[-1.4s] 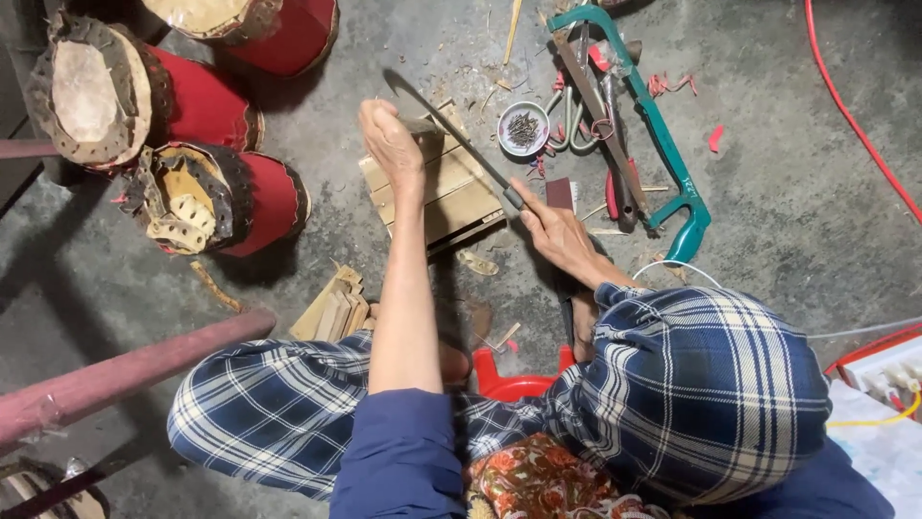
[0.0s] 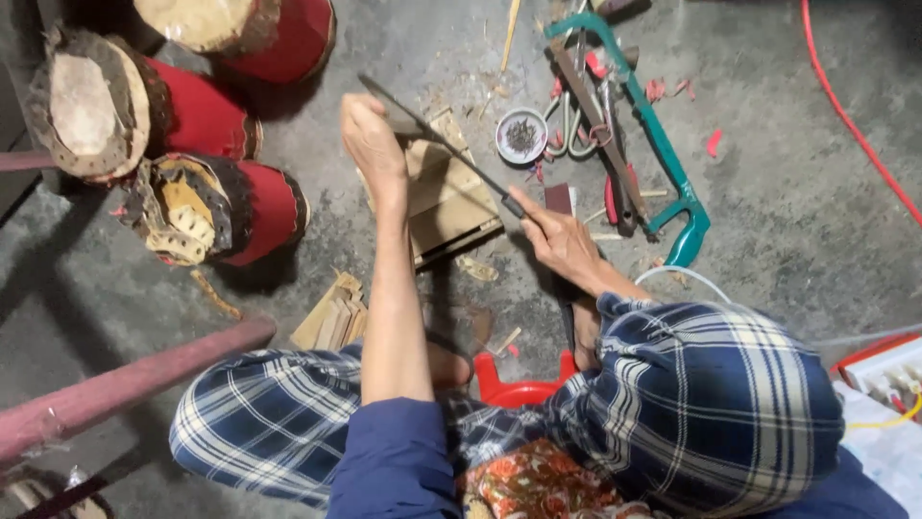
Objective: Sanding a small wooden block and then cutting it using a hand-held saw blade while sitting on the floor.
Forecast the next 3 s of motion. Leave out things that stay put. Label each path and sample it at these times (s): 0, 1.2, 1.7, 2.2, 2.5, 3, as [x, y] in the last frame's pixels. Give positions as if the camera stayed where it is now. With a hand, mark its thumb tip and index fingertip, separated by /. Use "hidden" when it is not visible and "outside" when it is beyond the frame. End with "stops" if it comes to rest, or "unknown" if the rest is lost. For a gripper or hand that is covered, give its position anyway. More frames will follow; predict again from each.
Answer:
long dark knife blade: [449, 148] [445, 141] [443, 127] [454, 158] [443, 141] [586, 100]
left hand: [363, 109]/[384, 116] [360, 111]/[353, 103] [367, 110]/[356, 104] [366, 108]/[358, 103] [365, 105]/[356, 103] [353, 115]/[349, 114]
right hand: [529, 224]/[513, 190] [518, 219]/[505, 184] [518, 219]/[509, 183] [520, 218]/[505, 183] [519, 214]/[508, 180] [592, 182]/[592, 140]

